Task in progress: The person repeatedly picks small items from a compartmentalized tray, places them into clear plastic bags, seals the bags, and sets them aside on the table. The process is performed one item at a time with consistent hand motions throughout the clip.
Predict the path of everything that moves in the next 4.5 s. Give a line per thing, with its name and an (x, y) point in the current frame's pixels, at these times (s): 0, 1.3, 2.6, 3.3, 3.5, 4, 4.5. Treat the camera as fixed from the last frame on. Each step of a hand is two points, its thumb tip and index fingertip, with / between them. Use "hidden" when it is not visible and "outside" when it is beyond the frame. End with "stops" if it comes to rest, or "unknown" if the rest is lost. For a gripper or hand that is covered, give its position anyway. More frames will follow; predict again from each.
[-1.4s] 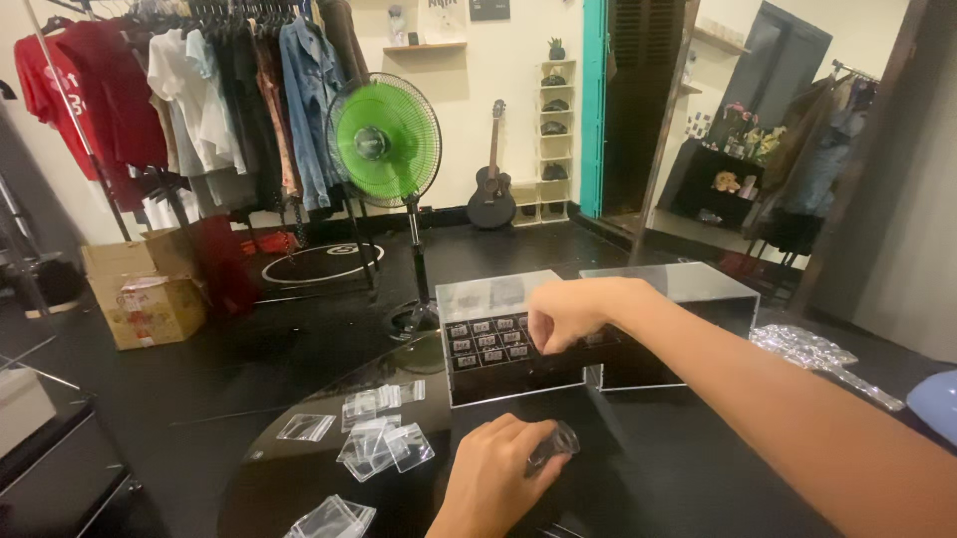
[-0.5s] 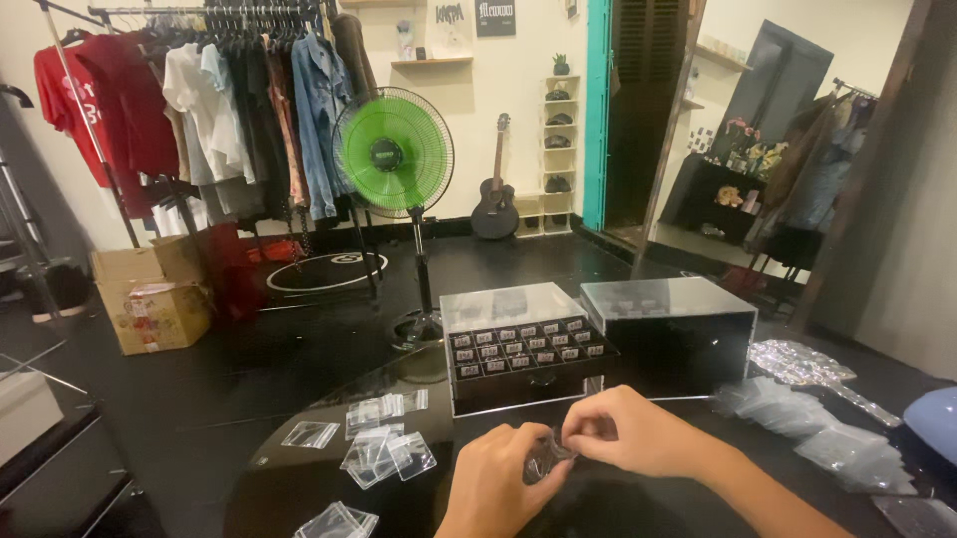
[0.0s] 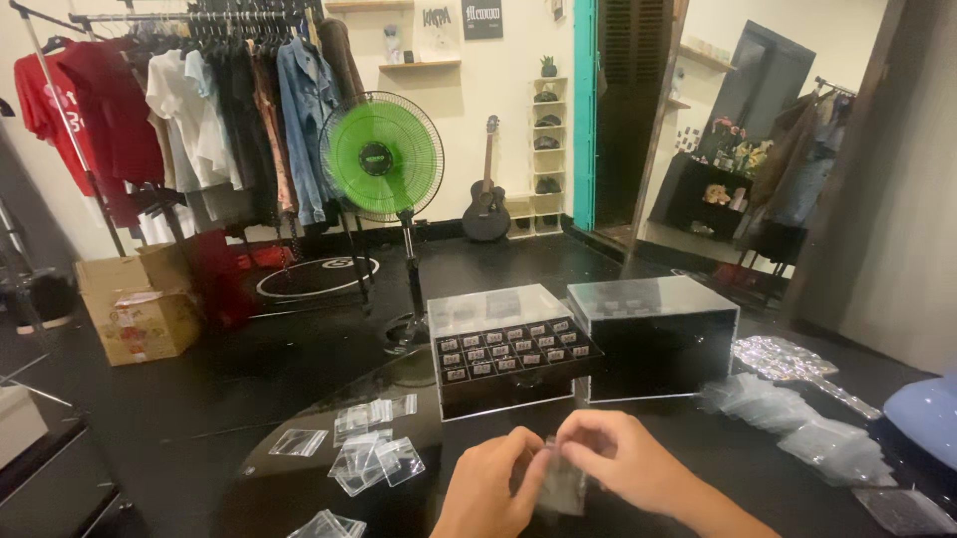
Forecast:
left hand: (548, 458)/(540, 463) (538, 471)/(530, 480) (534, 469)/(527, 488) (543, 476)/(535, 483) (537, 463)/(526, 482) (529, 460)/(529, 473) (538, 471)/(523, 484)
right hand: (564, 449)/(560, 457) (558, 460)/(555, 469) (570, 465)/(566, 469) (557, 464)/(558, 472) (567, 464)/(552, 462) (559, 455)/(549, 464) (553, 468)/(559, 479)

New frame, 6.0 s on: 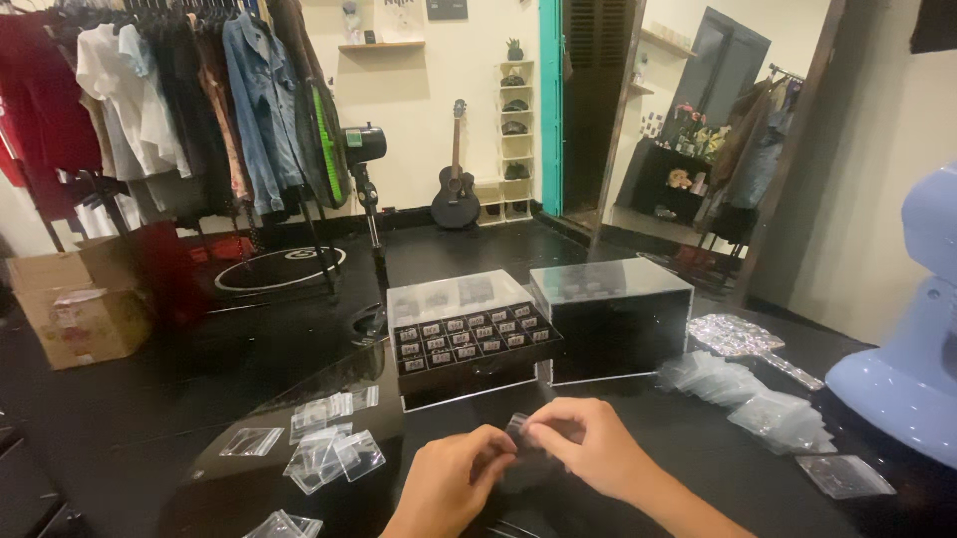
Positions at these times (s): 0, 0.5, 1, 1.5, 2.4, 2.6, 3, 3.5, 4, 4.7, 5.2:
small clear zip bag: (522, 441) (513, 461) (523, 453) (689, 361) hidden hidden hidden hidden hidden hidden hidden
small clear zip bag: (359, 454) (359, 454) (359, 454) (359, 454) (359, 454) (359, 444) (338, 401) (512, 477) (523, 476) (512, 457) (507, 459)
left hand: (512, 462)/(508, 457) (502, 441)/(504, 446) (509, 463)/(519, 430) (496, 463)/(509, 446) (357, 453)/(347, 441) (350, 450)/(351, 429) (349, 386)/(344, 383) (501, 455)/(505, 456) (499, 470)/(511, 468) (526, 478)/(522, 431) (529, 476)/(517, 437)
right hand: (530, 430)/(524, 441) (521, 439)/(522, 442) (525, 429)/(534, 425) (693, 339)/(689, 333) (645, 337)/(643, 354) (620, 351)/(617, 366) (569, 395)/(566, 414) (515, 454)/(516, 464) (521, 460)/(535, 466) (539, 453)/(548, 455) (546, 455)/(553, 459)

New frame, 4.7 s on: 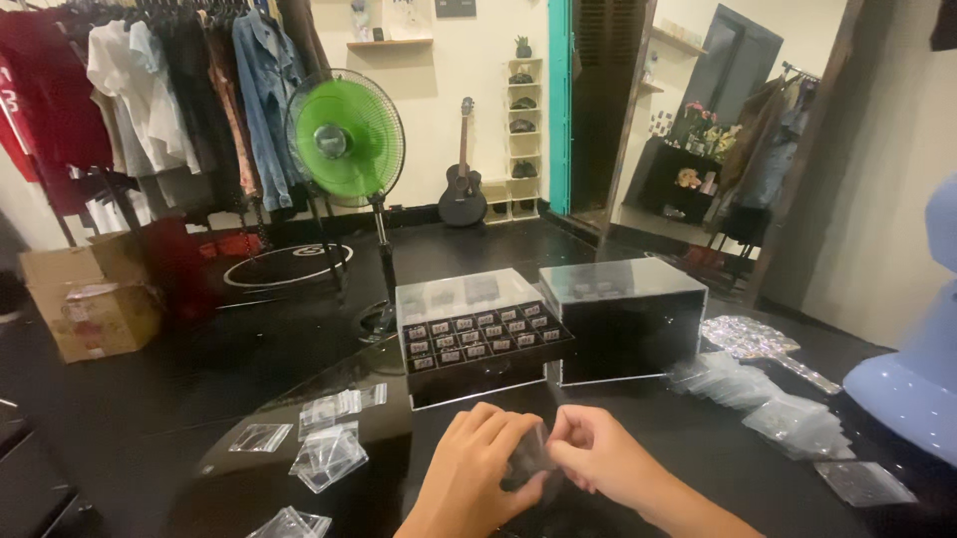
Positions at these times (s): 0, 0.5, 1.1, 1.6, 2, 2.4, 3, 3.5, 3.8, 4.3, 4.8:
small clear zip bag: (531, 456) (526, 458) (514, 459) (507, 458) (505, 456) (503, 457) (498, 450) (504, 451) (536, 485) (523, 488) (529, 488)
left hand: (541, 478)/(538, 430) (544, 476)/(532, 436) (535, 470)/(522, 448) (532, 468)/(513, 455) (529, 467)/(509, 454) (527, 464)/(510, 455) (525, 456)/(506, 437) (530, 462)/(513, 434) (523, 454)/(520, 460) (525, 467)/(517, 471) (523, 464)/(510, 472)
right hand: (555, 453)/(564, 455) (561, 454)/(569, 458) (509, 339)/(509, 347) (512, 343)/(511, 351) (518, 340)/(517, 353) (506, 340)/(511, 346) (530, 426)/(536, 431) (520, 450)/(522, 429) (548, 455)/(545, 458) (533, 462)/(539, 472) (539, 465)/(533, 470)

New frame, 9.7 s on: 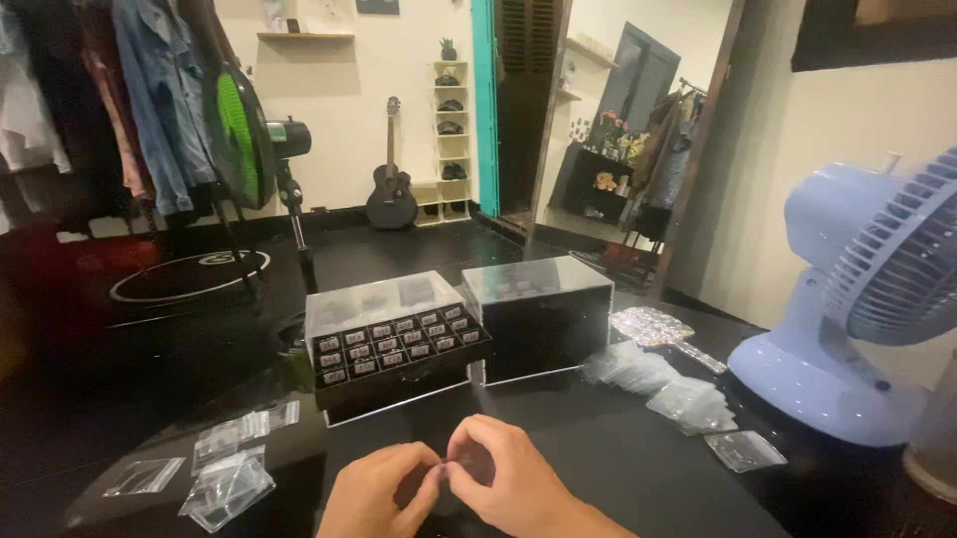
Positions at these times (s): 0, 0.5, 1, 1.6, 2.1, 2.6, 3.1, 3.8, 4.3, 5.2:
left hand: (439, 475)/(438, 480) (433, 477)/(430, 482) (437, 460)/(428, 471) (426, 453)/(420, 466) (432, 460)/(432, 463) (430, 459)/(433, 464) (423, 457)/(432, 463) (427, 459)/(431, 468) (425, 461)/(431, 465) (429, 464)/(423, 470)

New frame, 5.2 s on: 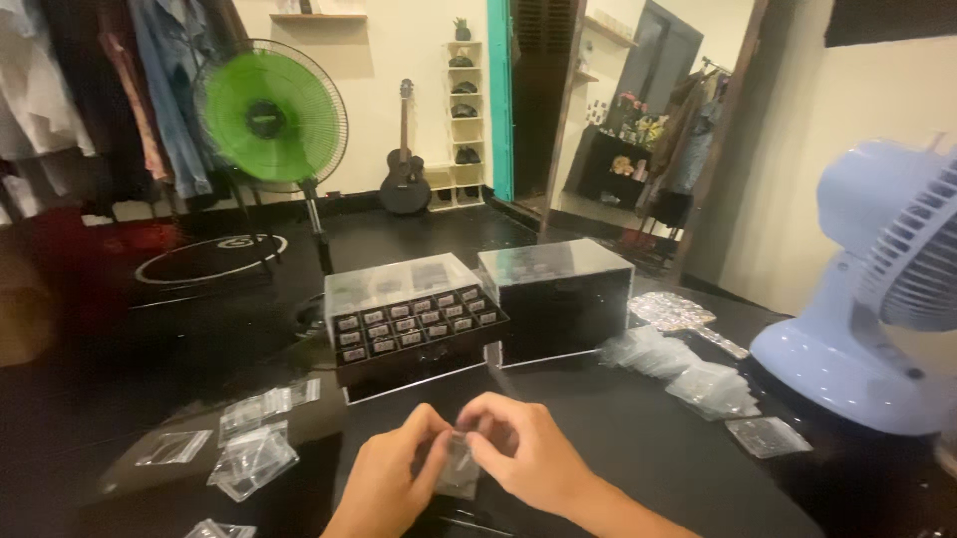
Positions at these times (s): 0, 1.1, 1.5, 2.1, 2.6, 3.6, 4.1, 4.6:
small clear zip bag: (456, 465) (461, 432) (596, 323) hidden hidden hidden hidden hidden
small clear zip bag: hidden hidden hidden hidden (274, 448) (475, 428) (473, 458) (475, 465)
left hand: (448, 442)/(441, 448) (457, 456)/(466, 426) (449, 446)/(454, 443) (272, 437)/(262, 422) (271, 451)/(256, 440) (461, 413)/(467, 423) (477, 426)/(478, 427) (463, 459)/(474, 433)
right hand: (471, 438)/(462, 438) (483, 420)/(489, 420) (615, 310)/(608, 310) (634, 323)/(632, 322) (559, 356)/(547, 352) (486, 414)/(487, 426) (479, 429)/(483, 439) (493, 428)/(496, 434)

